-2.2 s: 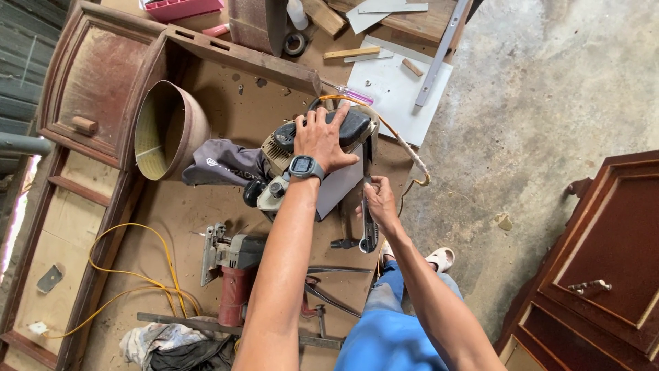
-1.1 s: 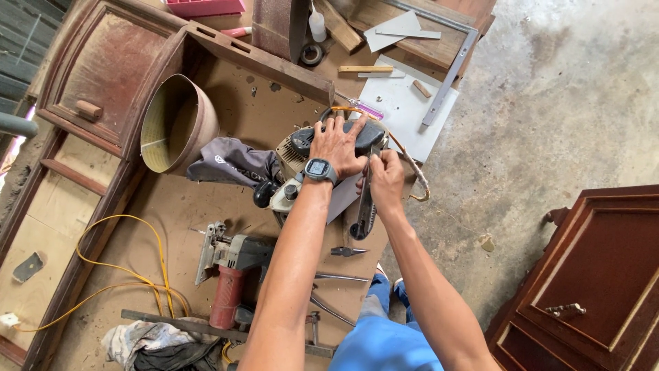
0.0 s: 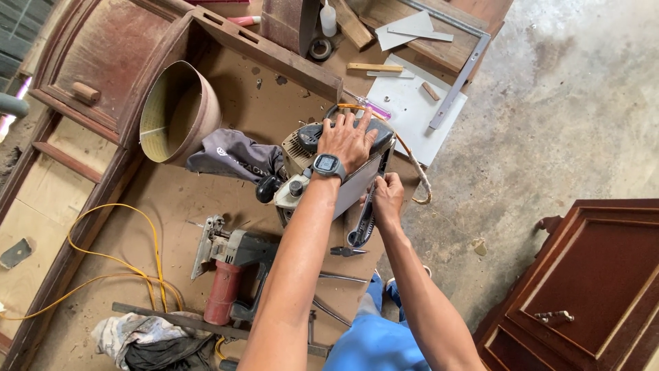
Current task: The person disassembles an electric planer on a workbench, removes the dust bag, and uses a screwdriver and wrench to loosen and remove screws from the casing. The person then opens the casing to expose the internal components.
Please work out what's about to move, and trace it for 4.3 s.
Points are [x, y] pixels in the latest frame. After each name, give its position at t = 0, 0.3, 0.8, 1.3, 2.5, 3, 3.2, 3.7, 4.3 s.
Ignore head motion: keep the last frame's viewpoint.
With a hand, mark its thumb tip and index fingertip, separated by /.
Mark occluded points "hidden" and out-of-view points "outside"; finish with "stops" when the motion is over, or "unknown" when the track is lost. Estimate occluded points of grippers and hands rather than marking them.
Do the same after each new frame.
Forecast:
black utility knife: [367, 211] [368, 207] [370, 217] [363, 218] [368, 221] [366, 202] [375, 199] [372, 214] [370, 218]
left hand: [377, 130]/[369, 111] [376, 130]/[369, 108] [377, 131]/[369, 108] [377, 132]/[369, 109] [375, 131]/[368, 109] [375, 132]/[368, 108] [377, 133]/[368, 109] [371, 166]/[374, 108] [369, 166]/[373, 108]
right hand: [378, 178]/[375, 180] [383, 169]/[379, 170] [377, 191]/[377, 190] [369, 191]/[368, 191] [374, 193]/[373, 194] [378, 171]/[376, 171] [390, 158]/[389, 159] [382, 172]/[376, 175] [381, 180]/[377, 184]

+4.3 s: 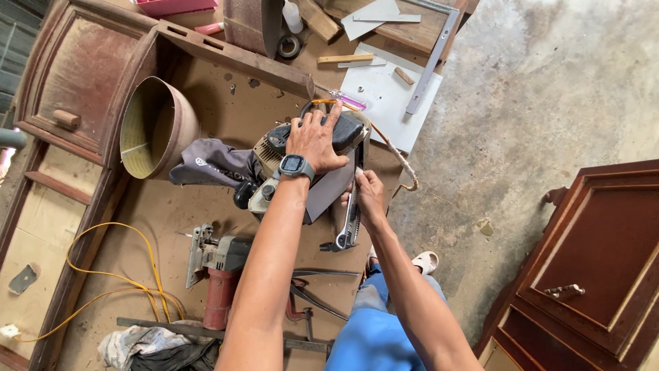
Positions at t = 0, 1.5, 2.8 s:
black utility knife: [351, 211] [360, 226] [356, 213]
left hand: [343, 160]/[339, 101] [354, 159]/[353, 109] [328, 169]/[332, 111]
right hand: [358, 172]/[356, 177] [358, 185]/[355, 189] [347, 184]/[346, 187]

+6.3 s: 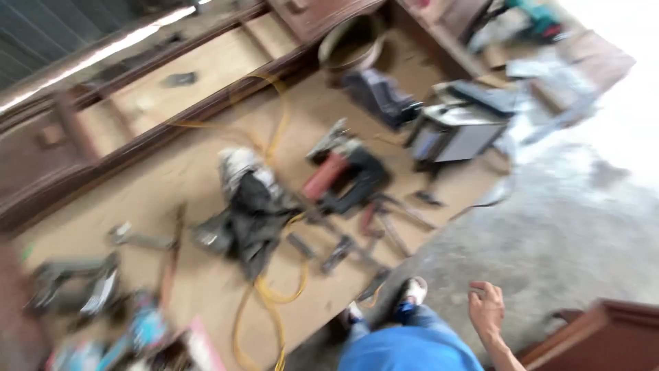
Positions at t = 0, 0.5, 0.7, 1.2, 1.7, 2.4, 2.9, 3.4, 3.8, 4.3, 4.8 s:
small wooden sanding block: hidden [143, 291] [143, 285] [310, 246] [555, 236] [586, 185] [593, 181] [580, 189] [599, 178] [582, 185] [591, 181]
belt sander with dust bag: [458, 124] [458, 124] [458, 124] [458, 124] [458, 124] [497, 154] [505, 156] [510, 157] [514, 155] [519, 152] [529, 146]
left hand: [116, 322]/[104, 315] [150, 294]/[139, 291] [145, 289]/[130, 292] [318, 256]/[313, 257] [546, 218]/[559, 192] [567, 171]/[611, 115] stops

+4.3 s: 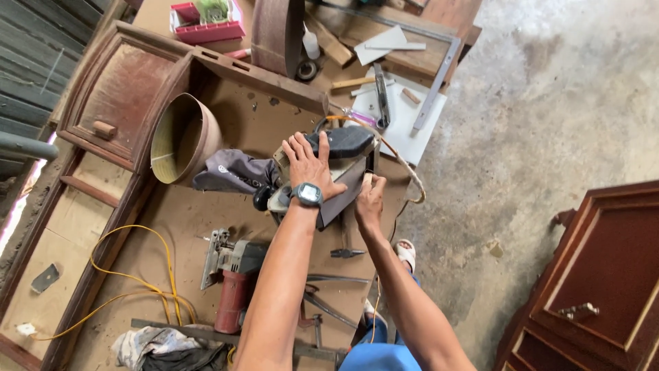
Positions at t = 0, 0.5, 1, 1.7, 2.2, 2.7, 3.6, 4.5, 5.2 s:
small wooden sanding block: [367, 183] [368, 174] [370, 171] [370, 166] [367, 188] [369, 180] [366, 200] [334, 197] [327, 203]
left hand: [343, 190]/[320, 132] [345, 191]/[320, 132] [346, 190]/[320, 132] [348, 189]/[321, 131] [344, 191]/[320, 133] [343, 191]/[320, 133] [299, 158]/[280, 137] [292, 198]/[275, 193] [295, 196]/[276, 190]
right hand: [370, 176]/[370, 173] [372, 169]/[370, 169] [372, 174]/[370, 172] [374, 161]/[371, 160] [369, 176]/[367, 177] [372, 177]/[369, 171] [365, 207]/[372, 189] [343, 200]/[326, 203] [337, 208]/[323, 208]

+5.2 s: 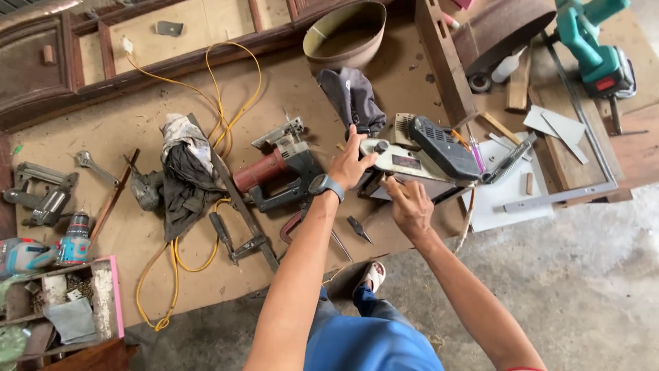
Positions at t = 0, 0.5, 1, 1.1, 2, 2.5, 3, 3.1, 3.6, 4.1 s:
small wooden sanding block: [391, 184] [379, 193] [391, 186] [393, 176] [386, 195] [397, 176] [394, 187] [396, 168] [397, 189] [398, 186]
left hand: [375, 156]/[365, 138] [376, 154]/[351, 130] stops
right hand: [393, 194]/[386, 184] [388, 202]/[378, 192] [396, 194]/[385, 186] [399, 190]/[387, 182] [394, 200]/[386, 192] [392, 187]/[405, 168] [385, 190]/[404, 174] [387, 181]/[406, 165] [386, 192]/[404, 177] [388, 192]/[406, 179]

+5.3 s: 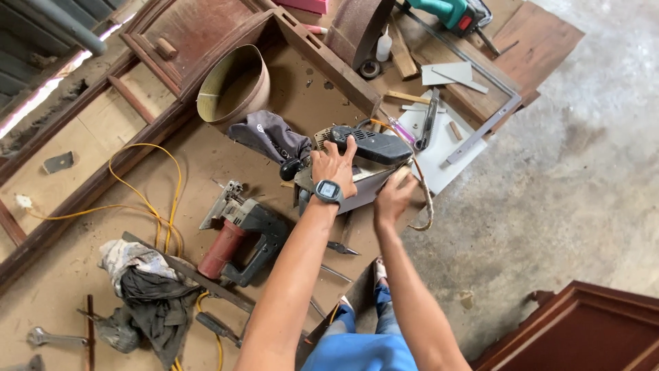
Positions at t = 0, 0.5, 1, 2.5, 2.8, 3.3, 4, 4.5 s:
small wooden sanding block: [402, 175] [402, 173] [401, 177] [385, 200] [389, 194] [393, 183] [399, 176] [387, 203]
left hand: [354, 191]/[352, 135] [350, 184]/[351, 139] [348, 179]/[350, 139] [353, 190]/[353, 139] [350, 187]/[352, 138] [355, 192]/[353, 138] stops
right hand: [401, 171]/[404, 171] [395, 170]/[404, 176] [398, 176]/[407, 180] [387, 197]/[382, 198] [394, 188]/[389, 191] [395, 183]/[393, 184] [398, 178]/[398, 176] [392, 196]/[390, 195]

